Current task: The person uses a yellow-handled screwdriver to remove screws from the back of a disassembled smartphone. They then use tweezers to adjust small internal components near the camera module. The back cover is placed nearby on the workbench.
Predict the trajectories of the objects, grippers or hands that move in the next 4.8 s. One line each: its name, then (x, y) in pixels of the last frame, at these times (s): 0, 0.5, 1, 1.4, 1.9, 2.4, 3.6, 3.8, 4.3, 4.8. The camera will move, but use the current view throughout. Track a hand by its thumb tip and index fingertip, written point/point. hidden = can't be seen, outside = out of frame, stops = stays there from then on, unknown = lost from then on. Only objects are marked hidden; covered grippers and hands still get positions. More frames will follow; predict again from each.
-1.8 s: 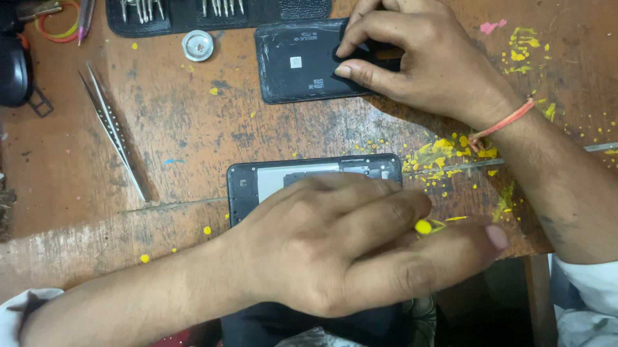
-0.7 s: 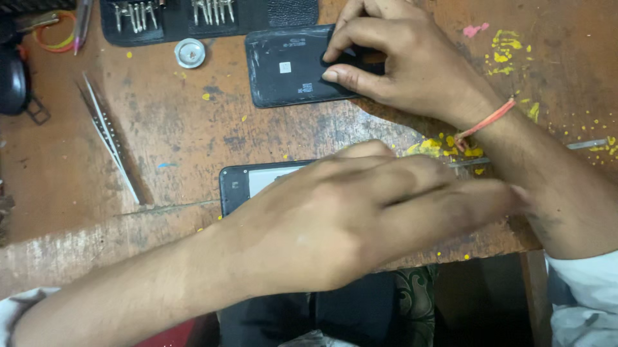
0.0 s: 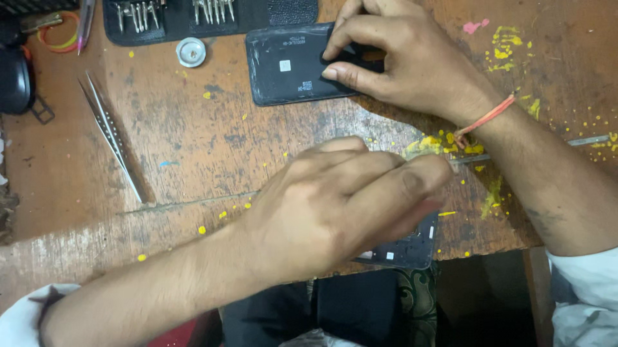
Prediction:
smartphone with exposed back: (350, 227) (352, 215) (333, 183) (324, 177) stops
yellow-handled screwdriver: hidden (421, 246) (412, 263) (339, 92) (376, 145) (345, 94) (374, 138) (389, 152) (392, 165) (401, 174)
left hand: (432, 204)/(442, 169) (420, 259)/(444, 236) (405, 253)/(429, 230) (351, 124)/(328, 40) (375, 169)/(369, 106) (351, 121)/(325, 62) (383, 153)/(389, 104) (386, 168)/(401, 124) (374, 173)/(400, 142) (378, 177)/(417, 149)
right hand: (326, 79)/(338, 61) (331, 81)/(337, 59) (332, 76)/(341, 58) (359, 76)/(357, 60) (388, 175)/(362, 130) (394, 150)/(402, 132) (358, 89)/(352, 74) (380, 128)/(358, 114) (364, 137)/(349, 119) (357, 134)/(346, 119)

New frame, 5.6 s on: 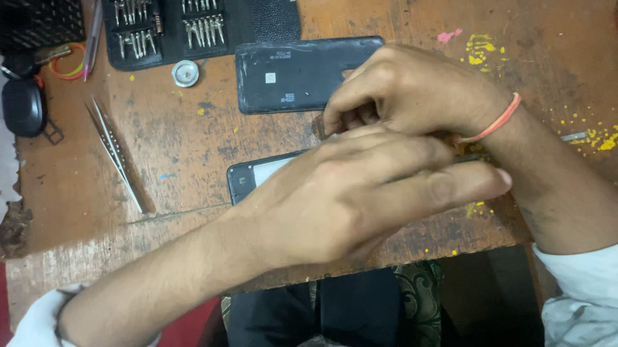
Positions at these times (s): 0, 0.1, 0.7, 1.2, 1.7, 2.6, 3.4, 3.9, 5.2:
yellow-handled screwdriver: (387, 162) (388, 160) (397, 147) hidden hidden hidden (368, 151) (336, 191) (335, 197)
left hand: (415, 202)/(499, 173) (417, 191)/(480, 168) (418, 185)/(418, 126) (429, 205)/(469, 146) (412, 185)/(450, 131) (393, 195)/(450, 147) (369, 184)/(416, 149) (357, 208)/(348, 203) (365, 205)/(362, 188)
right hand: (350, 141)/(326, 127) (351, 146)/(330, 129) (348, 142)/(336, 127) (355, 149)/(328, 128) (355, 146)/(332, 124) (349, 148)/(331, 133) (354, 145)/(333, 130) (342, 152)/(331, 137) (338, 158)/(333, 139)

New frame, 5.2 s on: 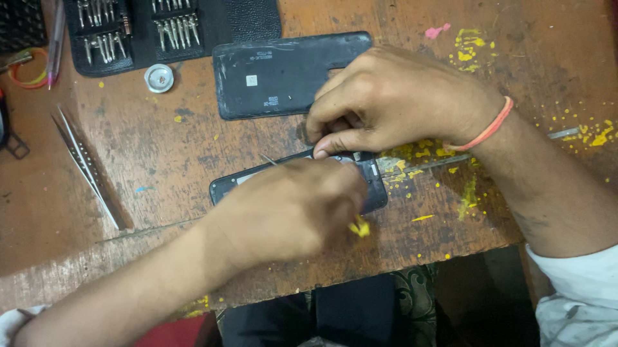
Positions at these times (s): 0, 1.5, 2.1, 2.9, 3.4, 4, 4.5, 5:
smartphone with exposed back: (298, 191) (310, 207) (308, 197) stops
yellow-handled screwdriver: (323, 200) (320, 185) (333, 188) (265, 115) (250, 131) (359, 191) (368, 194) (358, 186)
left hand: (355, 208)/(352, 191) (357, 207)/(349, 185) (358, 199)/(369, 177) (272, 126)/(265, 67) (307, 137)/(280, 82) (338, 236)/(365, 215) (347, 238)/(364, 218) (353, 235)/(366, 212)
right hand: (326, 160)/(320, 140) (328, 159)/(318, 139) (336, 147)/(322, 136) (352, 36)/(362, 30) (381, 129)/(364, 124) (391, 163)/(392, 155) (383, 161)/(398, 159) (385, 161)/(392, 157)

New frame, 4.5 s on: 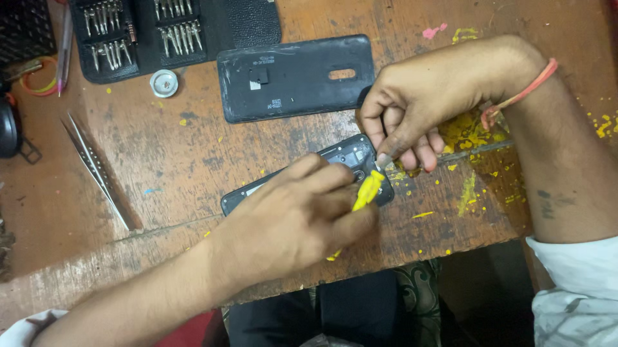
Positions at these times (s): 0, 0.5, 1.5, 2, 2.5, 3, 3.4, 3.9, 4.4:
smartphone with exposed back: (308, 198) (308, 200) (291, 217) stops
yellow-handled screwdriver: (367, 192) (358, 184) (331, 155) (325, 184) (322, 154) (349, 150) (373, 148) (339, 141) hidden
left hand: (348, 236)/(364, 216) (354, 233)/(365, 209) (340, 201)/(364, 154) (362, 198)/(364, 150) (346, 174)/(319, 122) (354, 182)/(360, 132) (385, 168)/(385, 117) (380, 167)/(372, 108) (377, 183)/(397, 129)
right hand: (382, 160)/(397, 158) (384, 160)/(391, 156) (379, 161)/(388, 161) (373, 160)/(376, 159) (375, 163)/(390, 157) (378, 157)/(381, 163) (381, 153)/(382, 153) (380, 153)/(385, 153) (389, 152)/(395, 151)

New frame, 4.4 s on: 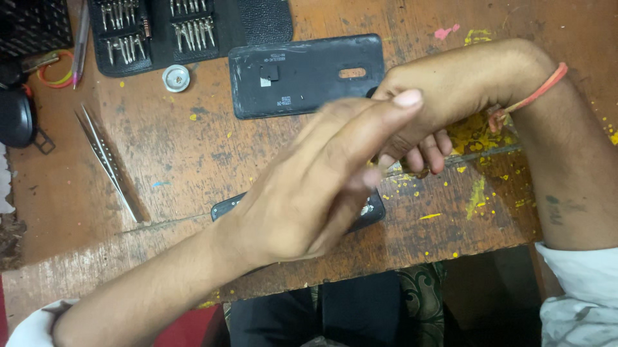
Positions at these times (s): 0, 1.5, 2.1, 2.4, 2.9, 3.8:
smartphone with exposed back: (298, 212) (291, 216) (288, 201) (287, 186) (343, 142) (323, 32)
left hand: (388, 182)/(413, 128) (255, 283)/(199, 199) (253, 269)/(221, 175) (255, 255)/(226, 161) (279, 215)/(261, 102) (243, 8)/(265, 25)
right hand: (398, 152)/(404, 151) (405, 154)/(411, 142) (406, 167)/(403, 149) (395, 169)/(406, 161) (442, 105)/(449, 110) outside

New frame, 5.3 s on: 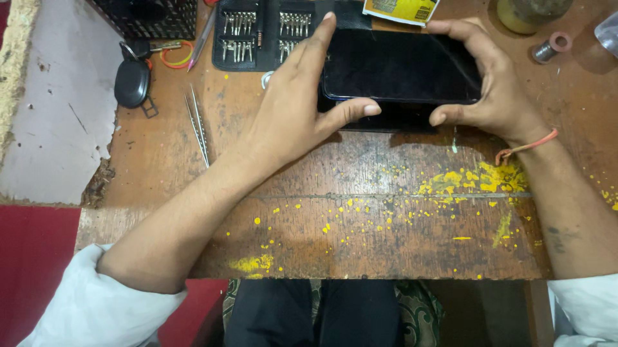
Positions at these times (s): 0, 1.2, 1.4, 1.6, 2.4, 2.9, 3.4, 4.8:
smartphone with exposed back: (401, 67) (412, 73) (404, 77) (405, 77) (396, 71) (399, 79) (408, 50) (402, 66)
left hand: (374, 118)/(324, 16) (390, 178)/(396, 43) (391, 174)/(392, 48) (383, 173)/(384, 50) (389, 168)/(388, 51) (364, 155)/(370, 45) (348, 83)/(337, 28) (306, 35)/(348, 54)
right hand: (423, 126)/(433, 32) (436, 116)/(437, 33) (427, 118)/(432, 37) (425, 117)/(431, 35) (415, 114)/(432, 28) (422, 120)/(432, 40) (513, 52)/(433, 57) (517, 37)/(437, 44)

